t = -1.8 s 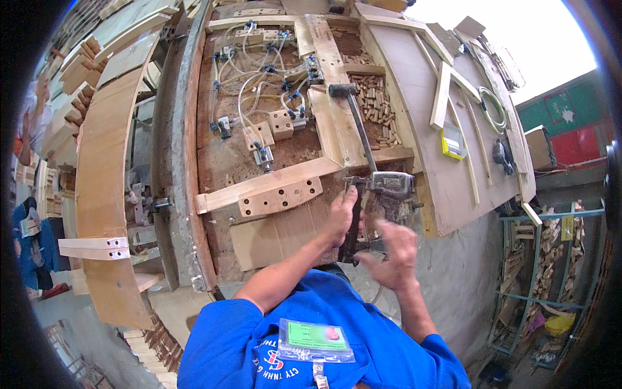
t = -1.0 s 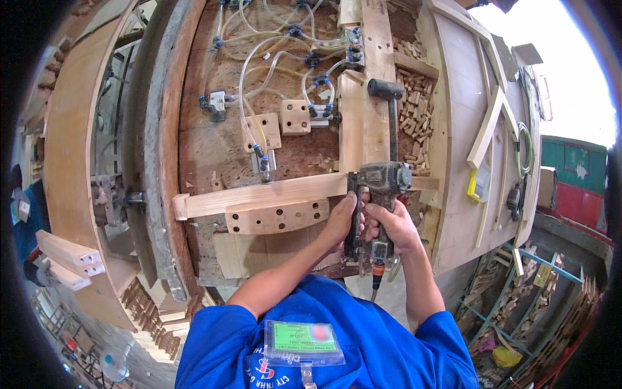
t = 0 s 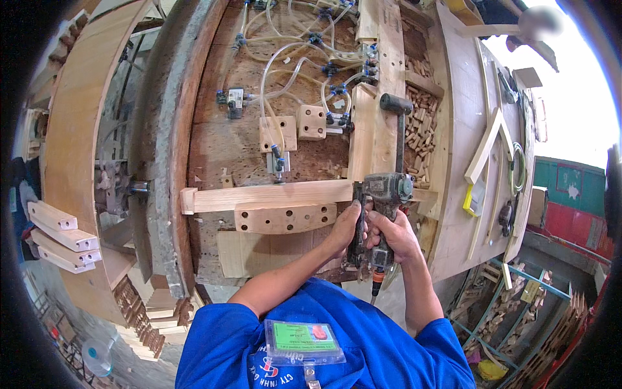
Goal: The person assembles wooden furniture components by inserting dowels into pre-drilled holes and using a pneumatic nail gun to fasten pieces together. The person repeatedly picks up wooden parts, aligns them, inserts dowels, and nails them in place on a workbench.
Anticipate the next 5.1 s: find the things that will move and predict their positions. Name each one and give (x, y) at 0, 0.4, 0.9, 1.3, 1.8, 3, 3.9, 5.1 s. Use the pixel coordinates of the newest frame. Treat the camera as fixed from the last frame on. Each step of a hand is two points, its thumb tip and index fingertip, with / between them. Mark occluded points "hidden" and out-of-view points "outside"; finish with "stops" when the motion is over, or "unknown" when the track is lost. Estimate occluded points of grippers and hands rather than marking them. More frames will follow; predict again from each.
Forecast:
grey pneumatic nail gun: (379, 208) (378, 207) (381, 213) (455, 246) (462, 247) stops
L-shaped wooden assembly: (311, 193) (311, 193) (311, 193) (311, 193) (311, 193) (320, 191) (500, 161) (493, 143)
left hand: (356, 200)/(369, 211) (355, 200)/(368, 206) (363, 205)/(375, 219) (287, 145)/(280, 130) (238, 133)/(233, 121) (270, 187)/(242, 188) (452, 164)/(447, 144) (301, 241)/(292, 223)
right hand: (372, 212)/(368, 212) (370, 212)/(367, 214) (371, 221)/(370, 223) (446, 244)/(457, 242) (425, 243)/(437, 238) (402, 249)/(417, 244) (469, 156)/(465, 148) (354, 228)/(351, 222)

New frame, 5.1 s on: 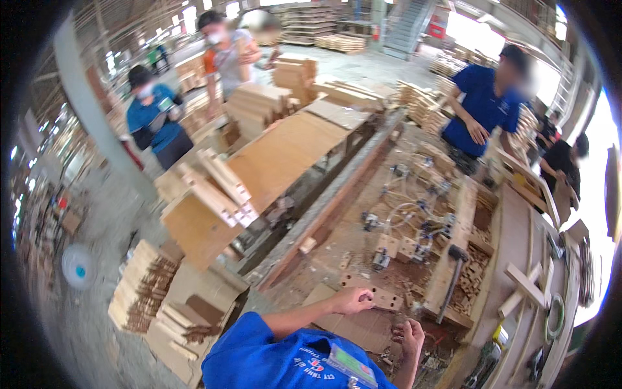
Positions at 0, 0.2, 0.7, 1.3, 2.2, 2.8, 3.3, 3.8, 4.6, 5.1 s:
long curved wooden piece: (207, 197) (207, 197) (202, 195) (262, 270) (329, 318) stops
short mitered wooden piece: (218, 194) (218, 194) (214, 191) (286, 270) (355, 318) (355, 320) (357, 318) (354, 318) (359, 319) (359, 319)
small wooden dowel: hidden hidden hidden hidden hidden (461, 290) (414, 325) (390, 321) (389, 322) hidden
left hand: (373, 305)/(371, 298) (354, 298)/(352, 290) (201, 193)/(208, 181) (255, 277)/(260, 258) (339, 330)/(345, 315) (340, 330)/(348, 314) (339, 327)/(349, 312) (340, 327)/(349, 313) (342, 327)/(351, 314) (344, 330)/(353, 313)
right hand: (406, 320)/(405, 318) (397, 320)/(396, 318) (377, 315)/(380, 310) (388, 322)/(393, 318) (460, 297)/(463, 297) (459, 290)/(462, 292) (417, 328)/(420, 326) (391, 324)/(392, 323) (397, 315)/(398, 322) (459, 291)/(464, 292)

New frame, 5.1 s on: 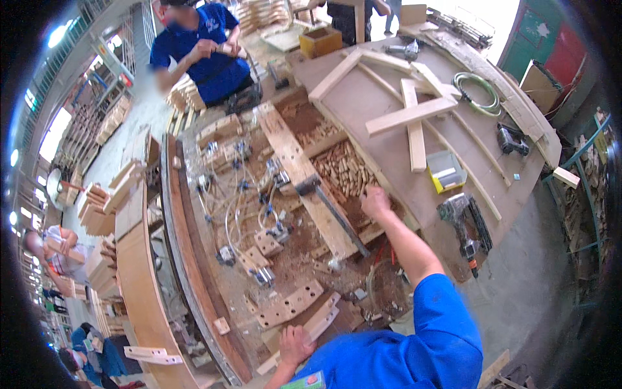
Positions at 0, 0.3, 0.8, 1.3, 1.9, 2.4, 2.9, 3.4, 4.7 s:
long curved wooden piece: (301, 344) (304, 339) (304, 337) (300, 342) (300, 341) (300, 343) (298, 345) (317, 307) (210, 381)
short mitered wooden piece: (317, 317) (317, 318) (318, 314) (317, 316) (317, 317) (316, 322) (315, 317) (327, 307) (269, 384)
small wooden dowel: hidden hidden hidden hidden hidden hidden hidden (342, 269) (203, 356)
small wooden dowel: hidden hidden (358, 197) (351, 282) (338, 296) (337, 301) hidden hidden (224, 367)
left hand: (316, 339)/(303, 325) (315, 338)/(304, 326) (316, 337)/(304, 324) (314, 339)/(302, 324) (313, 339)/(302, 325) (315, 339)/(304, 327) (317, 337)/(302, 326) (329, 334)/(309, 317) outside/(197, 368)
right hand: (361, 198)/(367, 191) (362, 196)/(365, 189) (361, 199)/(364, 195) (356, 280)/(358, 277) (340, 297)/(339, 292) (336, 297)/(342, 294) (343, 293)/(346, 289) (317, 332)/(318, 306) outside/(279, 381)

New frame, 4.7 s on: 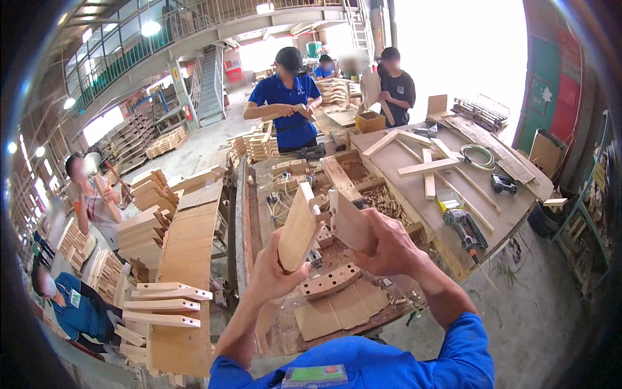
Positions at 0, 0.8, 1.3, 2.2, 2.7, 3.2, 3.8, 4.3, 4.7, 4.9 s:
long curved wooden piece: (292, 248) (293, 255) (289, 267) (293, 275) (341, 255) (322, 277) (320, 269) (317, 275) (322, 277) (326, 276)
short mitered wooden piece: (352, 224) (348, 227) (348, 223) (351, 233) (395, 213) (360, 232) (351, 226) (351, 230) (351, 225) (350, 225)
left hand: (308, 266)/(293, 227) (293, 284)/(277, 233) (305, 269)/(305, 251) (315, 278)/(310, 256) (305, 282)/(313, 283) (319, 293)/(307, 276) (322, 279)/(314, 266) (293, 296)/(291, 280) (295, 298)/(298, 281) (295, 298)/(298, 283)
right hand: (353, 254)/(360, 219) (358, 254)/(363, 221) (354, 248)/(357, 206) (362, 257)/(360, 222) (379, 234)/(389, 201) (405, 271)/(409, 251) (377, 274)/(379, 262) (375, 257)/(378, 243) (363, 239)/(372, 226) (352, 239)/(364, 223)

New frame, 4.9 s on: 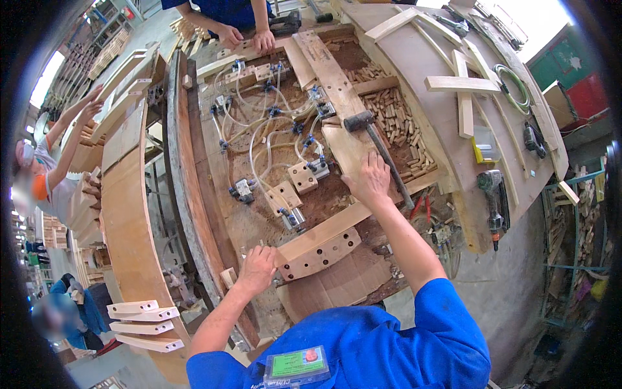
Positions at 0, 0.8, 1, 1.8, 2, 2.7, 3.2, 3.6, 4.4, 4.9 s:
left hand: (274, 270)/(274, 251) (246, 197)/(241, 192) (244, 194)/(239, 191) (261, 248)/(256, 245) (295, 269)/(291, 269) (321, 272)/(309, 268) stops
right hand: (348, 177)/(367, 153) (349, 179)/(367, 151) (350, 179)/(367, 150) (409, 222)/(421, 210) (419, 229)/(430, 220) (436, 207)/(447, 203) (435, 216)/(441, 212) (453, 220)/(461, 218) (459, 218)/(461, 217) (459, 217)/(460, 218)

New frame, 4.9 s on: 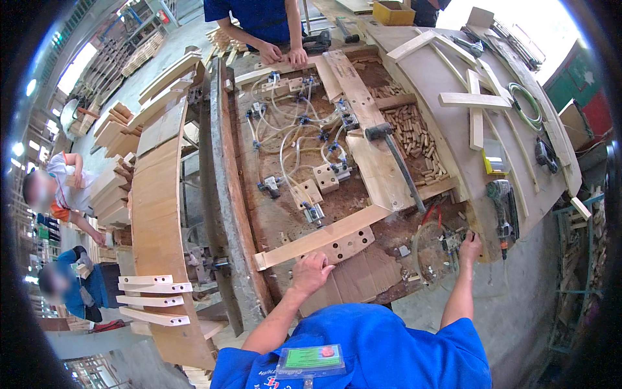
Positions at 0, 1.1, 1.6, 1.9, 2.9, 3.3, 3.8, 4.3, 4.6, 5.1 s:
grey pneumatic nail gun: (503, 209) (503, 209) (503, 209) (503, 209) (503, 209) (503, 209) (502, 197) (427, 218) (411, 211) (406, 211)
left hand: (335, 268)/(325, 264) (334, 268)/(323, 265) (333, 269)/(323, 266) (334, 268)/(324, 266) (329, 269)/(320, 267) (343, 266)/(333, 264) (399, 254)/(391, 251) (415, 233)/(409, 226) (404, 227)/(402, 217) (402, 224)/(401, 219)
right hand: (470, 228)/(471, 229) (469, 228)/(471, 229) (469, 229)/(471, 229) (467, 230)/(472, 228) (465, 231)/(467, 230) (477, 231)/(482, 228) (502, 199)/(510, 195) (444, 205)/(431, 222) (423, 198)/(408, 215) (417, 197)/(407, 221)

